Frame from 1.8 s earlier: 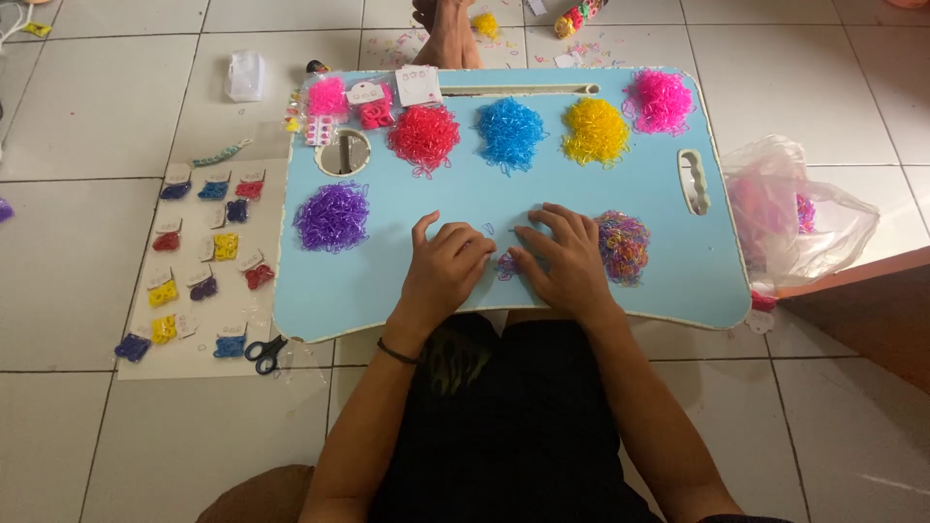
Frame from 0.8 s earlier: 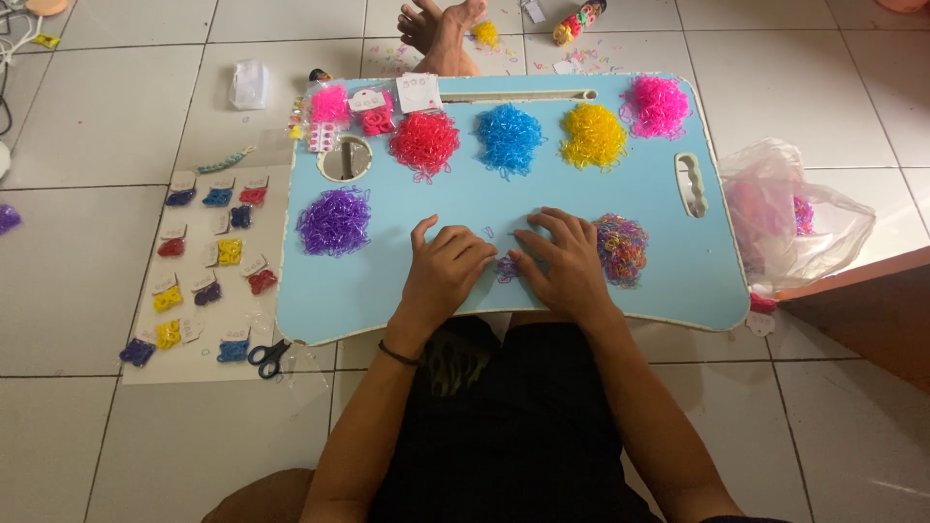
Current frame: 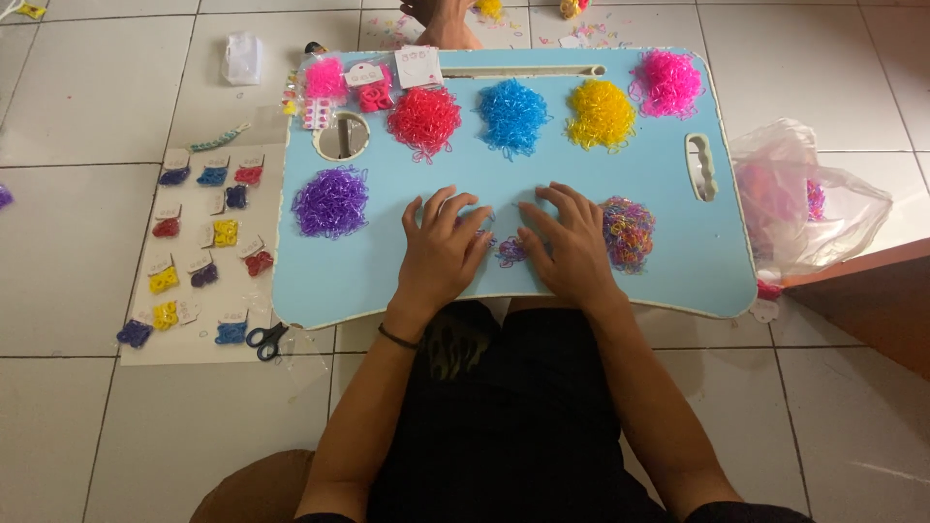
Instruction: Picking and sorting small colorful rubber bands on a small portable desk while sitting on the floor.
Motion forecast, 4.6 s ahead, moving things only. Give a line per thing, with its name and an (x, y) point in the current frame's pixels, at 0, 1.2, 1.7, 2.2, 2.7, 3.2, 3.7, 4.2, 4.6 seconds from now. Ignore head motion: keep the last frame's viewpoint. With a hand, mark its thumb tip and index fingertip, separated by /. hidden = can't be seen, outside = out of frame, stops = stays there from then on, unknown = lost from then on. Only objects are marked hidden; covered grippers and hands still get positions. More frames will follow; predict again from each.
left hand: (490, 232)/(491, 210) (489, 234)/(487, 230) (481, 238)/(490, 234) (482, 241)/(495, 237) (482, 245)/(498, 236) (483, 244)/(502, 222) (491, 248)/(503, 235) (486, 246)/(509, 220) (492, 246)/(512, 221)
right hand: (522, 228)/(518, 209) (510, 250)/(508, 239) (516, 249)/(508, 242) (519, 243)/(508, 234) (517, 246)/(507, 239) (519, 240)/(511, 228) (525, 234)/(517, 224) (539, 232)/(522, 220) (540, 234)/(518, 224)

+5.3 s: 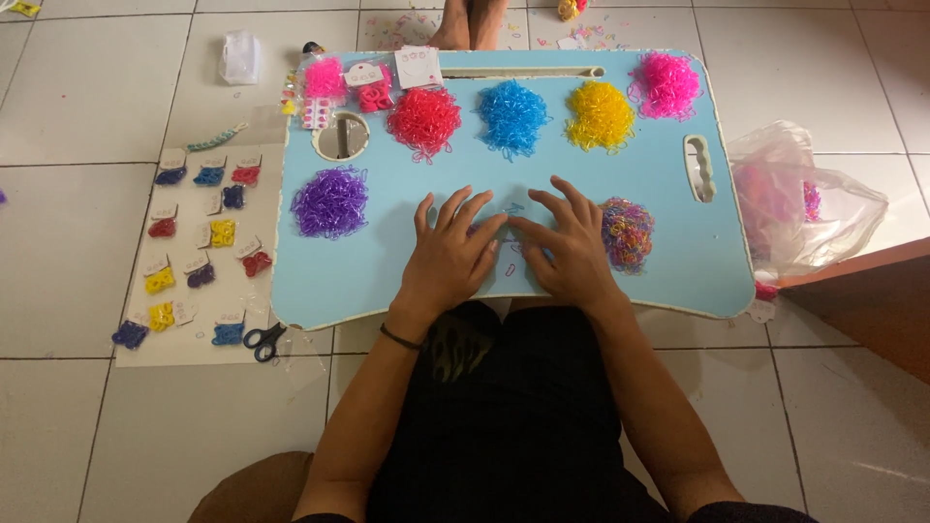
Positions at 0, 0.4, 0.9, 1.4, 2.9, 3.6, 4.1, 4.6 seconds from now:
left hand: (493, 242)/(506, 216) (501, 253)/(510, 236) (498, 245)/(503, 228) (503, 253)/(512, 237) (502, 251)/(508, 231) (499, 249)/(504, 229) (501, 246)/(505, 218) (504, 252)/(512, 217)
right hand: (531, 237)/(509, 222) (526, 241)/(522, 224) (536, 235)/(526, 227) (536, 234)/(527, 226) (523, 245)/(515, 242) (520, 246)/(509, 238) (527, 238)/(515, 225) (520, 240)/(510, 220)

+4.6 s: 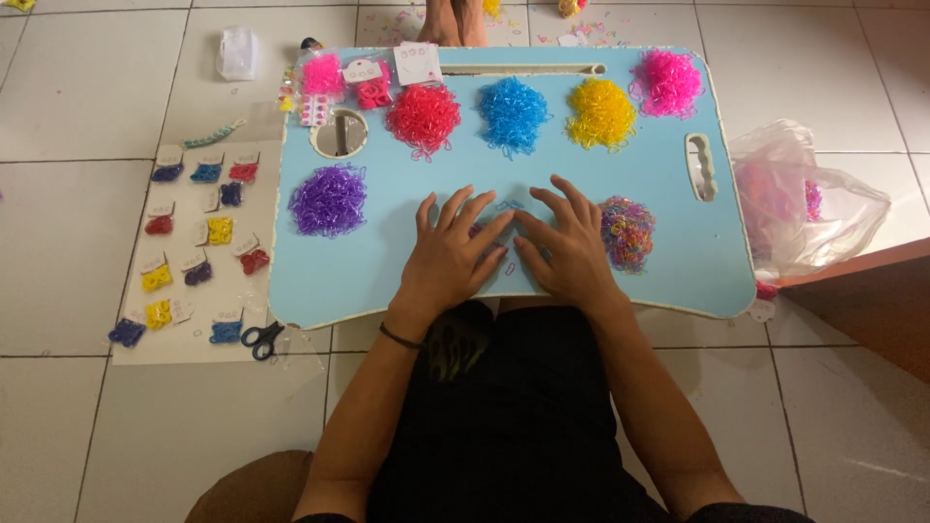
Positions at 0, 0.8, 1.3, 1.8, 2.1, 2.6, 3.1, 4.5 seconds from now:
left hand: (503, 248)/(511, 213) (508, 256)/(516, 238) (502, 248)/(503, 237) (503, 246)/(502, 236) (504, 247)/(496, 243) stops
right hand: (519, 237)/(509, 217) (541, 232)/(530, 236) (541, 233)/(530, 232) (537, 232)/(519, 216) (554, 231)/(543, 222) (553, 230)/(536, 224) (554, 231)/(539, 229) (529, 245)/(519, 242)

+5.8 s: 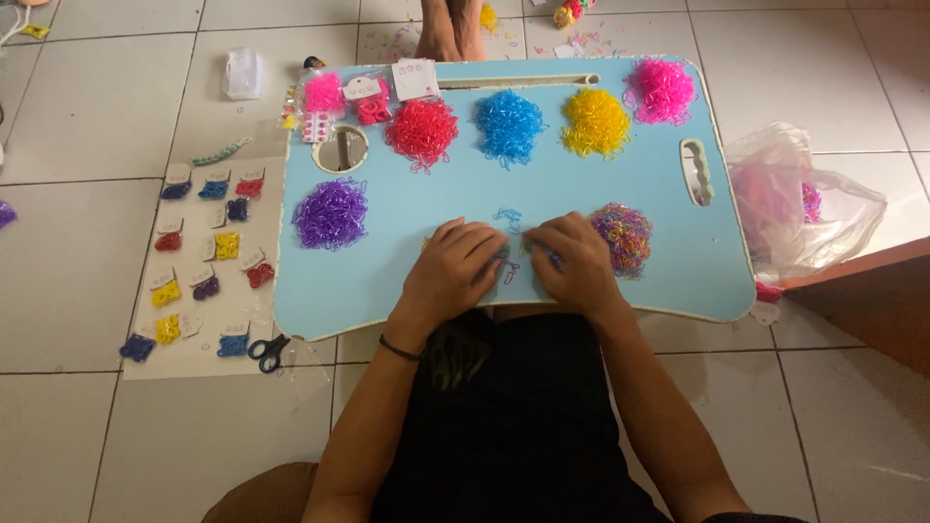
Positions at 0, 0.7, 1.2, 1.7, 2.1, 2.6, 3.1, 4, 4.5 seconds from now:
small bunch of mixed-color rubber bands: (476, 240) (476, 240) (476, 240) (470, 252) (458, 239) (465, 254) stops
left hand: (499, 263)/(507, 240) (516, 283)/(536, 256) (540, 285)/(544, 274) (476, 257)/(477, 244) (490, 270)/(509, 255) (488, 274)/(479, 215) (495, 287)/(496, 239) (481, 266)/(485, 245) (483, 270)/(489, 249)
right hand: (535, 244)/(524, 241) (560, 238)/(541, 234) (582, 233)/(562, 225) (589, 232)/(568, 226) (589, 231)/(566, 224) (585, 232)/(564, 226) (584, 232)/(565, 226) stops

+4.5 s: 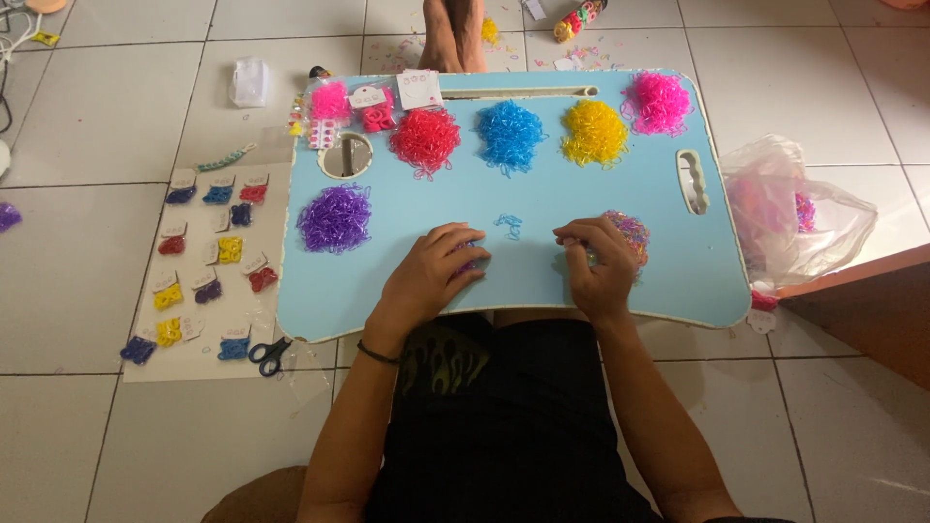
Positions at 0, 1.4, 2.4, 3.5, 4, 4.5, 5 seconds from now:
left hand: (482, 275)/(488, 254) (487, 278)/(484, 247) (476, 266)/(480, 250) (480, 266)/(473, 249) (473, 259)/(463, 249) (464, 256)/(459, 246) (463, 255)/(458, 252)
right hand: (575, 239)/(556, 232) (532, 213)/(524, 212) stops

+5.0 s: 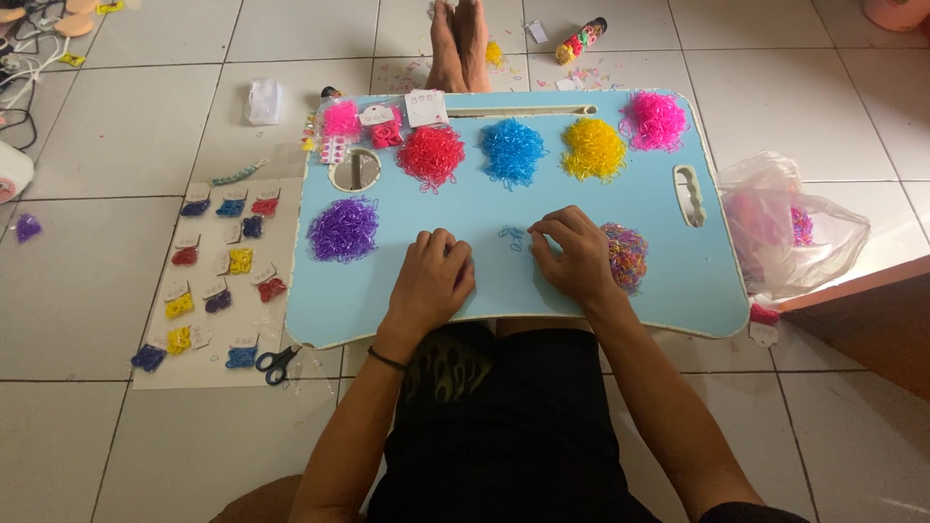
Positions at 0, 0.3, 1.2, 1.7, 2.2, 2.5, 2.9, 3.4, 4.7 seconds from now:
small bunch of mixed-color rubber bands: hidden hidden hidden (460, 271) (457, 274) (455, 277) (453, 279) (441, 268) (455, 256)
left hand: (469, 267)/(464, 264) (472, 266)/(465, 271) (479, 266)/(460, 278) (483, 270)/(471, 253) (475, 267)/(479, 255) (471, 269)/(481, 254) (491, 291)/(484, 252) (460, 271)/(462, 244) (443, 297)/(412, 258)

